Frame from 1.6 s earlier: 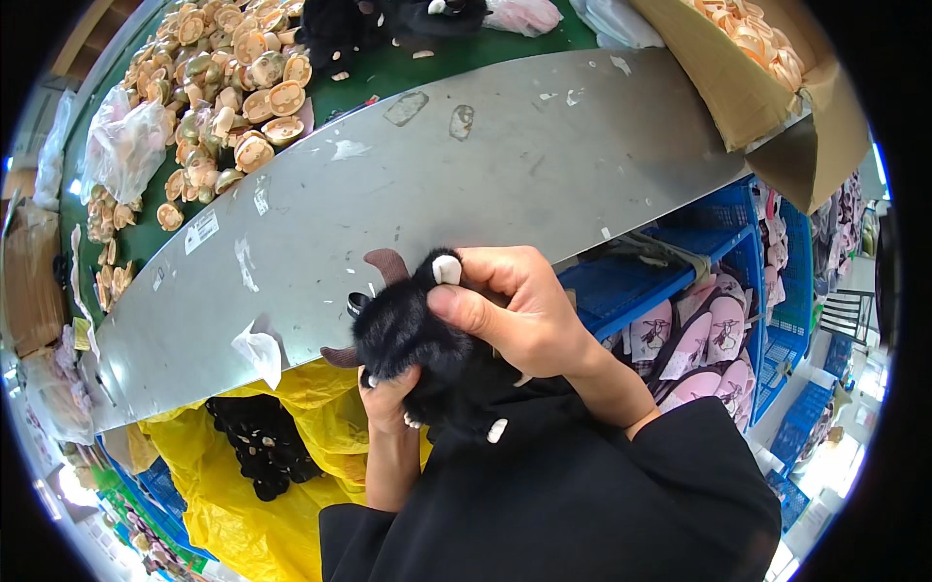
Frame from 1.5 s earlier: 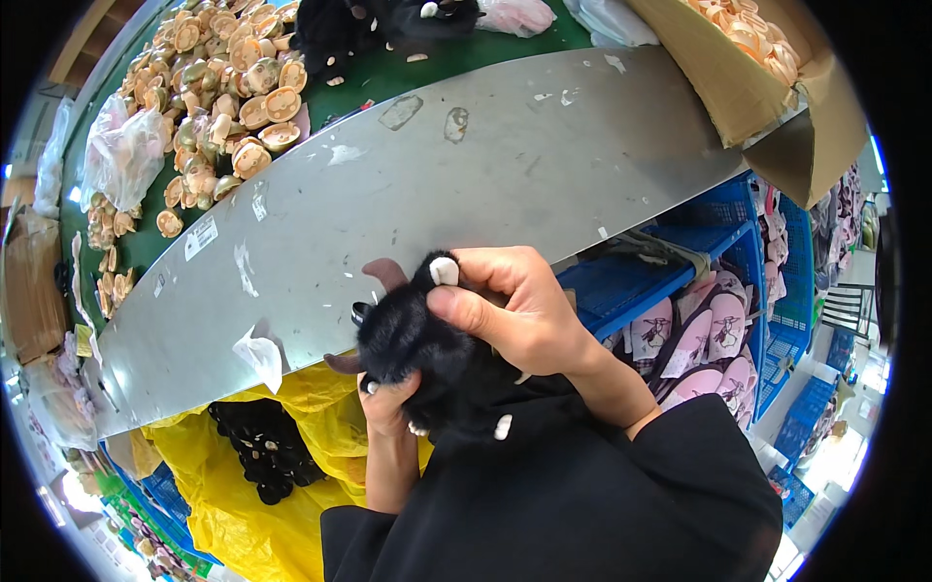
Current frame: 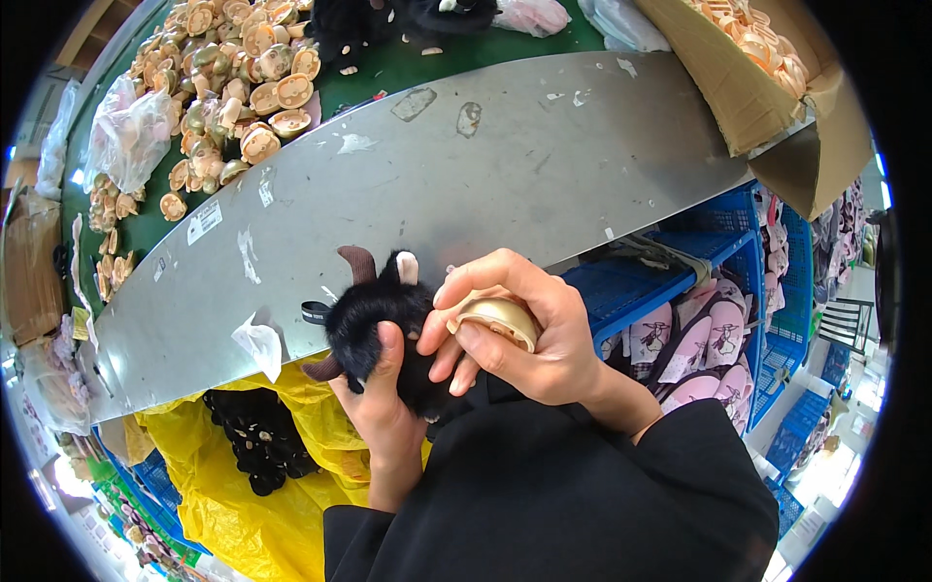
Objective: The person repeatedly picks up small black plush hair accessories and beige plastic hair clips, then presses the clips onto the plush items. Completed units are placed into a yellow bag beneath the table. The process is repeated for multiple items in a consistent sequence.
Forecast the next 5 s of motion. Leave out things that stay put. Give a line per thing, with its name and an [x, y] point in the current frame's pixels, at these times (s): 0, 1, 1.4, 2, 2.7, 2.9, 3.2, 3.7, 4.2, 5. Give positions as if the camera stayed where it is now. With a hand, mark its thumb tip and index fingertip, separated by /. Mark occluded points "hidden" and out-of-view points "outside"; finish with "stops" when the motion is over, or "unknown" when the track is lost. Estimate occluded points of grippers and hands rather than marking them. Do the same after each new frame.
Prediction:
black horned plush toy: [386, 332] [408, 334] [430, 335] [439, 342] [416, 308] [421, 298] [426, 304] [430, 297] [447, 322] [472, 331]
gold doll face shell: [495, 320] [446, 308] [468, 325] [469, 281] [465, 294] [468, 288] [471, 282] [456, 266] [481, 317] [505, 350]
left hand: [388, 326]/[352, 265] [422, 339]/[408, 325] [436, 342]/[438, 321] [415, 369]/[429, 295] [422, 313]/[411, 282] [426, 308]/[417, 277] [430, 295]/[419, 289] [446, 291]/[415, 294] [461, 327]/[437, 311] [484, 355]/[471, 326]
right hand: [467, 331]/[443, 312] [428, 303]/[426, 268] [440, 339]/[432, 290] [431, 300]/[432, 268] [466, 282]/[446, 258] [458, 292]/[451, 249] [433, 298]/[455, 243] [428, 265]/[434, 222] [504, 330]/[446, 274] [520, 381]/[474, 320]

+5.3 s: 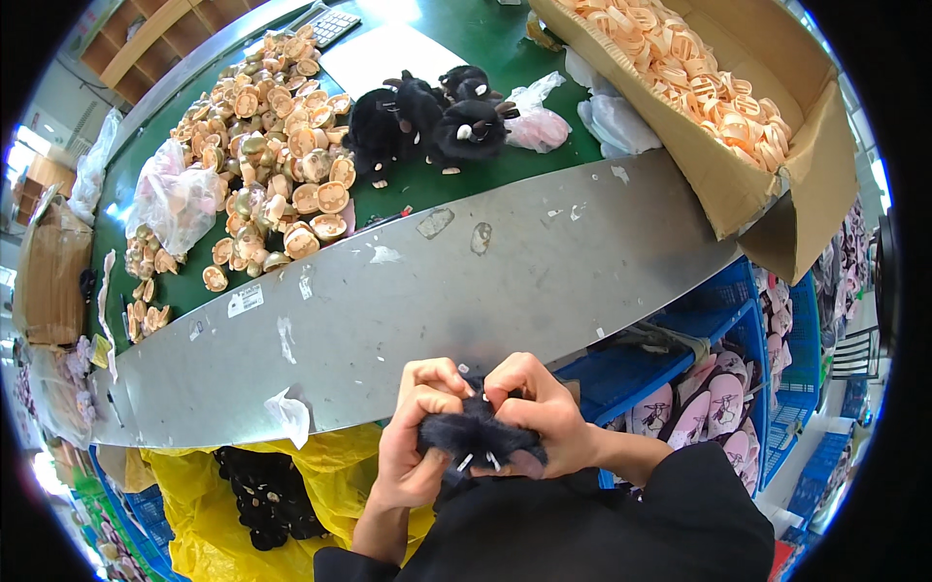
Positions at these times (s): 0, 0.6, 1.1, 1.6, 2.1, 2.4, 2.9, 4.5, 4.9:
black horned plush toy: [478, 431] [470, 419] [472, 382] [472, 430] [463, 368] [460, 367] [438, 388] [411, 452] [403, 408]
beige slotted plastic clip: hidden hidden hidden hidden hidden hidden hidden [436, 451] [408, 392]
left hand: [458, 441]/[462, 420] [474, 418]/[444, 424] [471, 421]/[428, 353] [470, 415]/[446, 403] [463, 390]/[442, 341] [452, 385]/[415, 337] [433, 392]/[420, 380] [460, 430]/[419, 423] [387, 393]/[355, 374]
right hand: [478, 475]/[490, 429] [479, 419]/[492, 409] [487, 398]/[497, 375] [476, 425]/[482, 408] [489, 379]/[478, 372] [603, 204]/[595, 172] [657, 72]/[658, 66] [403, 412]/[424, 428] [391, 383]/[410, 372]

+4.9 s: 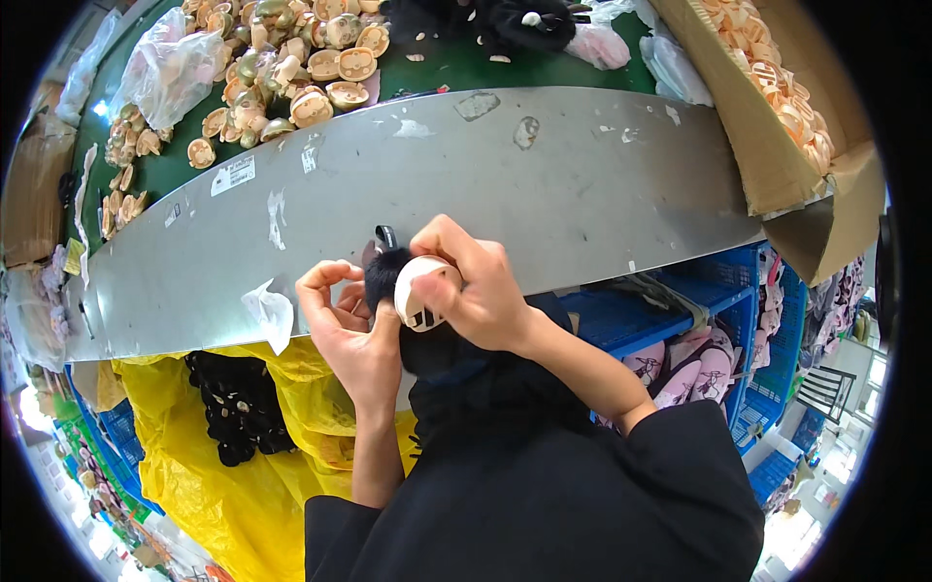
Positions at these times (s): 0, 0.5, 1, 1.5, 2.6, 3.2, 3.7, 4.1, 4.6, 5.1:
black horned plush toy: [412, 313] [415, 280] [387, 276] [332, 149] [183, 470] hidden hidden hidden hidden hidden
beige slotted plastic clip: [425, 292] [448, 290] hidden hidden hidden hidden hidden hidden hidden hidden
black horned plush toy: outside outside outside outside outside outside outside outside [480, 223] [439, 279]
left hand: [392, 292]/[356, 266] [418, 295]/[398, 308] [405, 282]/[389, 292] [201, 404]/[216, 410] [185, 462]/[166, 476] [355, 297]/[358, 284] [407, 282]/[414, 270] [411, 287]/[418, 275] [484, 267]/[450, 218] [422, 304]/[391, 245]
right hand: [408, 277]/[427, 269] [417, 278]/[459, 268] [414, 245]/[403, 239] [335, 82]/[332, 78] [347, 91]/[344, 70] [349, 100]/[368, 78] outside [542, 1]/[563, 5] [504, 183]/[504, 192] [482, 272]/[498, 261]

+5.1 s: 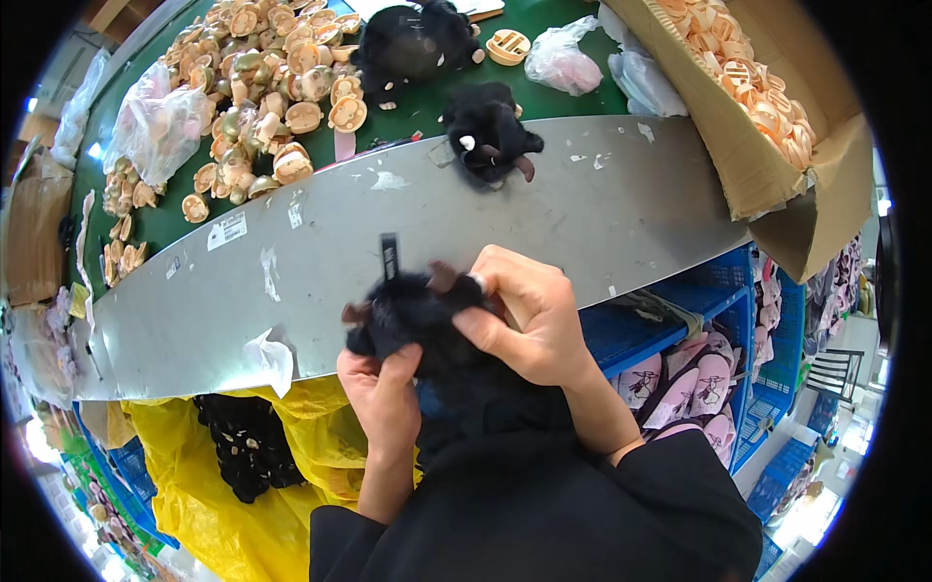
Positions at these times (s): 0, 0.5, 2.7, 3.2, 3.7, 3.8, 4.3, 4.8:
black horned plush toy: [422, 323] [435, 317] [435, 358] [457, 388] [463, 391] [462, 393] [394, 366] [393, 377]
left hand: [408, 348]/[377, 294] [368, 337]/[344, 303] [401, 373]/[390, 341] [448, 401]/[456, 378] [488, 410]/[470, 380] [484, 413]/[469, 384] [389, 358]/[373, 304] [380, 374]/[354, 307]
right hand: [459, 317]/[474, 305] [465, 303]/[456, 299] [457, 324]/[477, 326] [456, 331]/[469, 340] [462, 323]/[466, 351] [464, 322]/[460, 350] [515, 325]/[513, 276] [527, 344]/[502, 309]

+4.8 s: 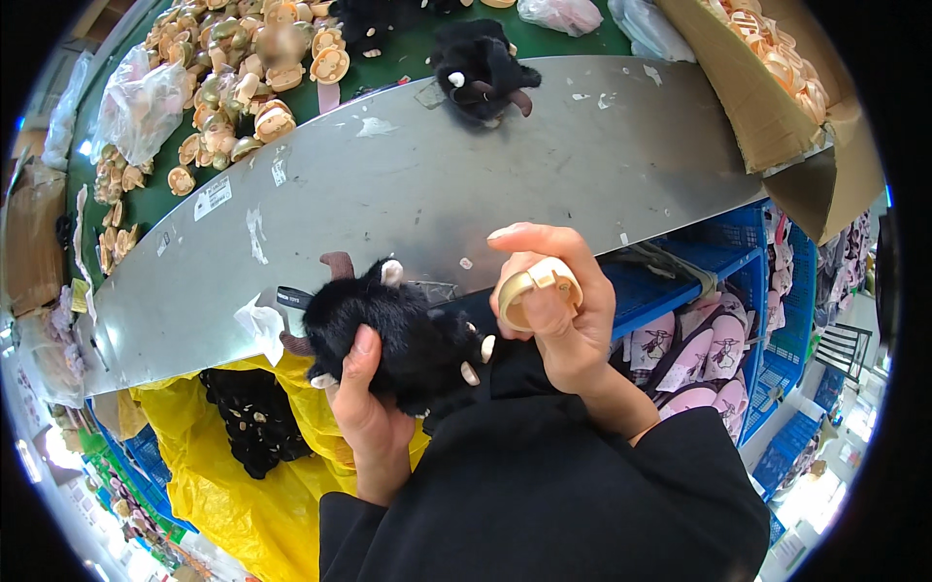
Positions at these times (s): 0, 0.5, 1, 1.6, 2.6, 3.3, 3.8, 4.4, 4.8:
black horned plush toy: [382, 338] [419, 353] [418, 334] [434, 344] [435, 347] [431, 326] [455, 346] [439, 307] [451, 284]
gold doll face shell: [539, 294] [495, 308] [541, 261] [521, 303] [506, 303] [489, 317] [485, 279] [500, 294] [502, 278]
left hand: [364, 334]/[338, 263] [419, 363]/[368, 274] [427, 339]/[382, 260] [442, 362]/[406, 269] [442, 352]/[422, 312] [429, 334]/[428, 305] [429, 371]/[449, 309] [437, 325]/[421, 276] [455, 303]/[448, 275]
right hand: [527, 293]/[497, 254] [447, 339]/[442, 315] [521, 265]/[495, 216] [495, 307]/[476, 288] [468, 312]/[484, 261] [441, 363]/[470, 282] [467, 308]/[457, 276] [513, 279]/[473, 265] [517, 239]/[489, 245]

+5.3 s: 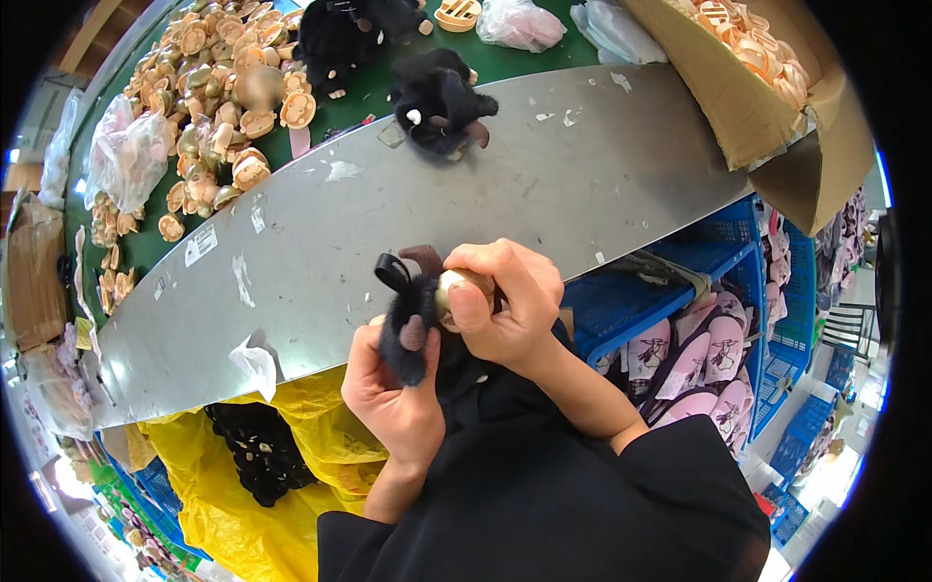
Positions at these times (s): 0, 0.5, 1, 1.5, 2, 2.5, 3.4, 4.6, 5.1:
black horned plush toy: [422, 323] [424, 327] [436, 351] [457, 367] [403, 315] [386, 311] [374, 342] [358, 374] [359, 378]
gold doll face shell: [463, 298] [454, 333] [465, 368] hidden hidden hidden hidden hidden hidden
beige slotted plastic clip: [457, 15] [457, 15] [457, 15] [457, 15] [457, 15] [457, 15] [463, 18] [406, 337] [397, 351]
left hand: [429, 327]/[411, 333] [430, 335]/[404, 325] [433, 368]/[425, 338] [454, 376]/[421, 362] [409, 315]/[370, 289] [399, 341]/[351, 287] [371, 355]/[360, 320] [401, 370]/[373, 346] [411, 369]/[372, 341]
right hand: [449, 283]/[457, 261] [469, 334]/[454, 259] [478, 386]/[448, 343] [454, 376]/[475, 357] [434, 323]/[440, 299] [473, 18]/[475, 0] [449, 16]/outside [432, 349]/[355, 357] [436, 378]/[361, 369]

